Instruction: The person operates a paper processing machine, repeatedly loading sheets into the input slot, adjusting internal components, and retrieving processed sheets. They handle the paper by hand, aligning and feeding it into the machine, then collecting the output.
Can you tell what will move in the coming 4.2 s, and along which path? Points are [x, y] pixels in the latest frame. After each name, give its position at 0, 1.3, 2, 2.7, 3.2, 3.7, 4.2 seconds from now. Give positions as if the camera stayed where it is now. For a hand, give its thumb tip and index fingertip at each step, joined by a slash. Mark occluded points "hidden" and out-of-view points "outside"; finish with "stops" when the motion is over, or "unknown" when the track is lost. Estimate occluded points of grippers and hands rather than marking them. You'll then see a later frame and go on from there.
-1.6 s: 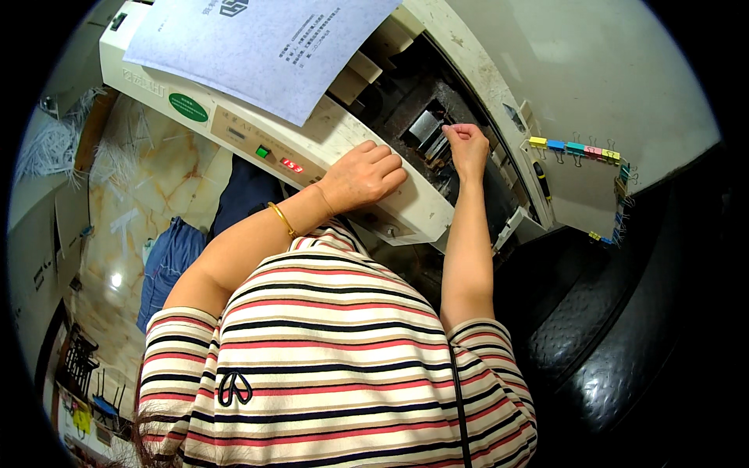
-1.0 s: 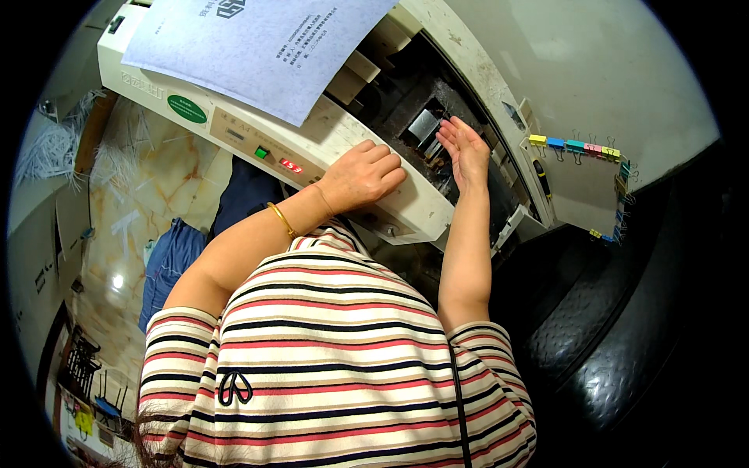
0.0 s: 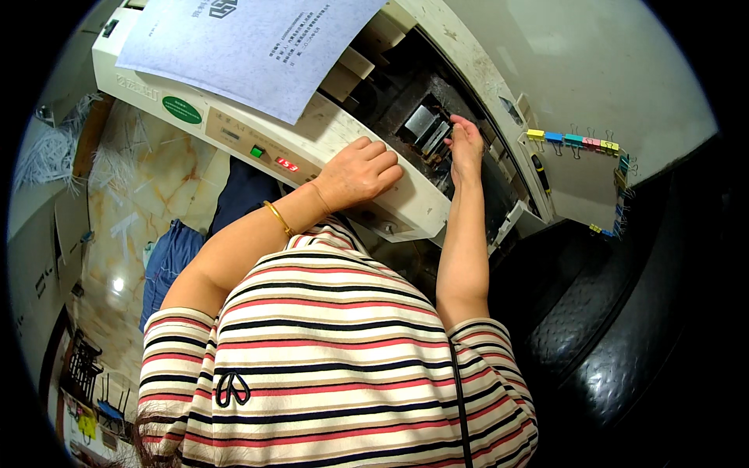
small metal blade: [511, 110] [511, 110] [507, 106] [495, 122] [438, 190] [443, 213] [454, 195]
right hand: [456, 124]/[451, 117] [456, 124]/[453, 115] [503, 119]/[511, 109] [492, 133]/[497, 133] [432, 194]/[439, 191] [441, 214]/[443, 213] [455, 191]/[454, 188]

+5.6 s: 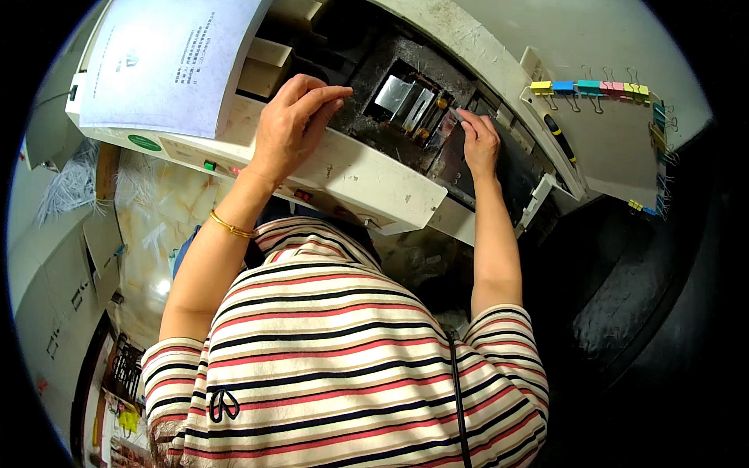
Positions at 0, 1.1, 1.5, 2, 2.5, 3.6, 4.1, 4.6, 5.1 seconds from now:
lavender-covered bound book: [164, 61] [164, 61] [164, 61] [164, 61] [164, 61] [164, 61] [166, 52] [151, 93] [92, 160]
small metal blade: [449, 123] [466, 116] [447, 103] [429, 136] [483, 54] [471, 54] [471, 54] [471, 54] hidden
left hand: [334, 100]/[346, 89] [337, 100]/[349, 87] [341, 101]/[351, 88] [343, 106]/[351, 92] [337, 102]/[339, 91] [346, 131]/[335, 127] [181, 144]/[179, 135] [169, 139]/[175, 119] [86, 214]/[103, 172]
right hand: [465, 123]/[461, 111] [469, 120]/[472, 109] [462, 112]/[460, 105] [450, 134]/[445, 128] [505, 66]/[510, 52] [420, 76]/[416, 69] outside [247, 50]/[254, 34] [177, 106]/[177, 102]

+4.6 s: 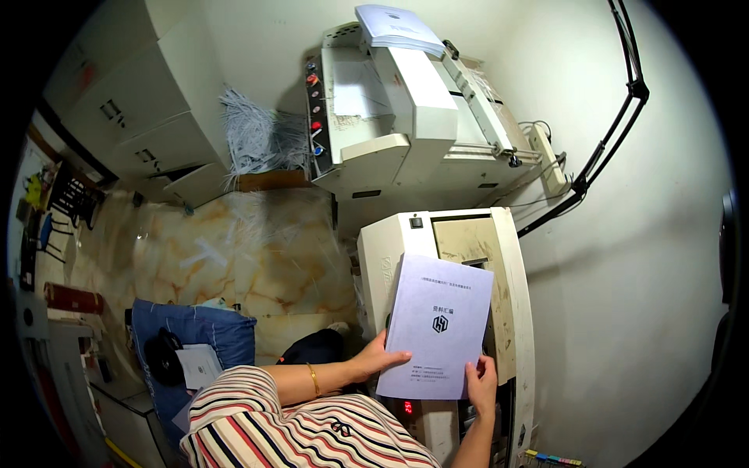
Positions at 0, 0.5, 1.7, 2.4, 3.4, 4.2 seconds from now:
lavender-covered bound book: [437, 328] [413, 327] [404, 19] stops
left hand: [411, 354]/[405, 333] [389, 345]/[387, 318] [389, 15]/[392, 23] [256, 182]/[254, 180] [281, 329]/[284, 329] [273, 279]/[277, 278]
right hand: [470, 364]/[476, 357] [456, 375]/[442, 357] [451, 28]/[446, 36] [459, 20]/[461, 21] [182, 325]/[188, 326] [208, 360]/[212, 357]

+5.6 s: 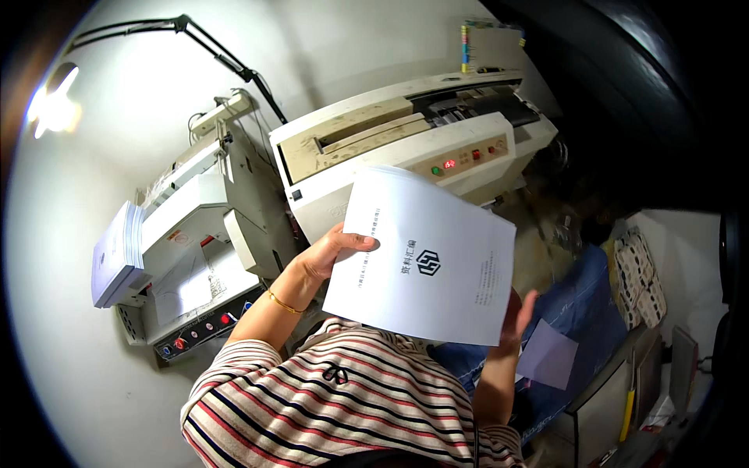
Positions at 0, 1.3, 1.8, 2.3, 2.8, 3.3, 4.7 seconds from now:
thick stack of white printed pages: [424, 257] [380, 111] [386, 116] [386, 106] [371, 95] [372, 92] [354, 110]
left hand: [374, 244]/[386, 231] [349, 135]/[331, 128] [353, 135]/[342, 102] [377, 115]/[360, 104] [344, 117]/[331, 114] [352, 114]/[334, 107] [362, 141]/[326, 130]
right hand: [531, 293]/[497, 274] [421, 120]/[419, 111] [420, 136]/[417, 128] [424, 131]/[425, 118] [399, 113]/[397, 104] [398, 114]/[398, 105] [364, 102]/[359, 81]

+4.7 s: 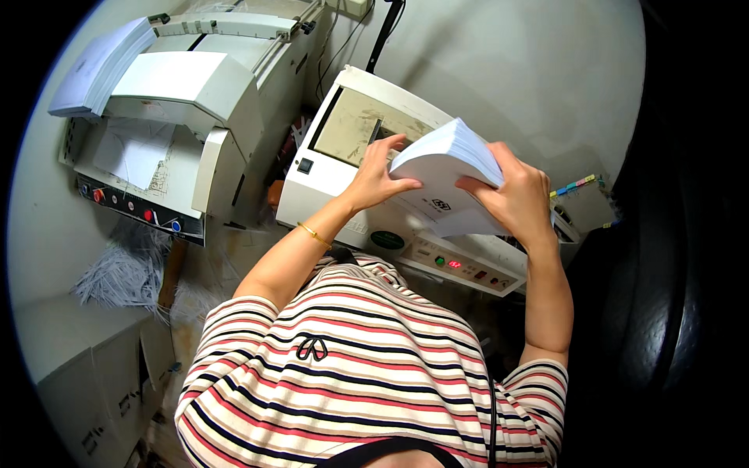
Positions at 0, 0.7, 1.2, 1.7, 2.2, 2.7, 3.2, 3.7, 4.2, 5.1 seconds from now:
thick stack of white printed pages: [451, 181] [448, 179] [427, 187] [427, 186] [425, 187] [460, 146] [458, 133] [451, 140] [432, 150] [432, 149]
left hand: [418, 186]/[401, 135] [398, 163]/[401, 128] [390, 172]/[381, 129] [382, 175]/[382, 137] [364, 184]/[371, 153] [398, 145]/[406, 128] [400, 133]/[407, 121] [393, 138]/[395, 126] [388, 145]/[391, 129] [369, 139]/[372, 121]
right hand: [468, 183]/[489, 156] [492, 222]/[508, 207] [468, 222]/[481, 203] [461, 207]/[480, 168] [449, 205]/[458, 177] [498, 157]/[492, 131] [495, 140]/[487, 117] [483, 144]/[477, 124] [454, 170]/[457, 151] [447, 169]/[449, 151]

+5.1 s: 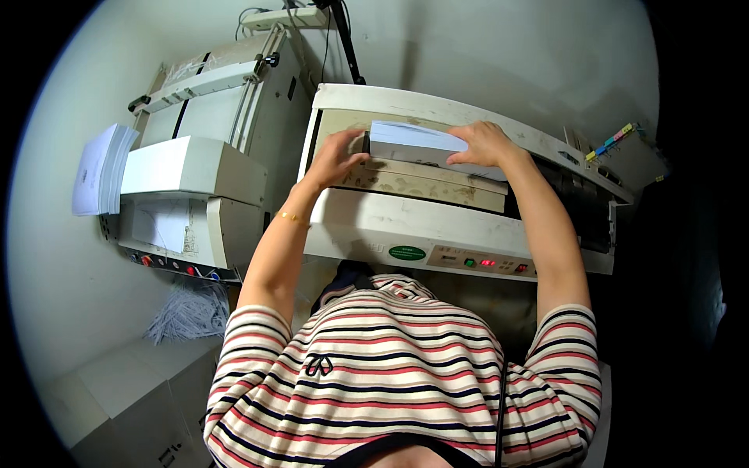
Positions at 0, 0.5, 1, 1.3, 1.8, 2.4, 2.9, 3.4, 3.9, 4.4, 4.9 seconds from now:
thick stack of white printed pages: [431, 145] [424, 145] [426, 145] [425, 144] [427, 144] [425, 143] [425, 142] [428, 143] [437, 146] [443, 155] [443, 155]
left hand: [363, 154]/[360, 134] [317, 220]/[311, 202] [321, 211]/[311, 214] [324, 210]/[310, 215] [325, 212]/[312, 214] [326, 210]/[314, 216] [325, 208]/[313, 212] [324, 213]/[311, 219] [315, 217]/[298, 220] [352, 254]/[354, 250] [382, 352]/[381, 342]
right hand: [452, 164]/[452, 141] [446, 162]/[443, 139] [449, 165]/[446, 140] [448, 163]/[444, 138] [450, 162]/[446, 136] [446, 160]/[442, 131] [445, 159]/[440, 128] [458, 163]/[452, 133] [476, 162]/[491, 138] [393, 365]/[393, 365] [371, 391]/[367, 386]

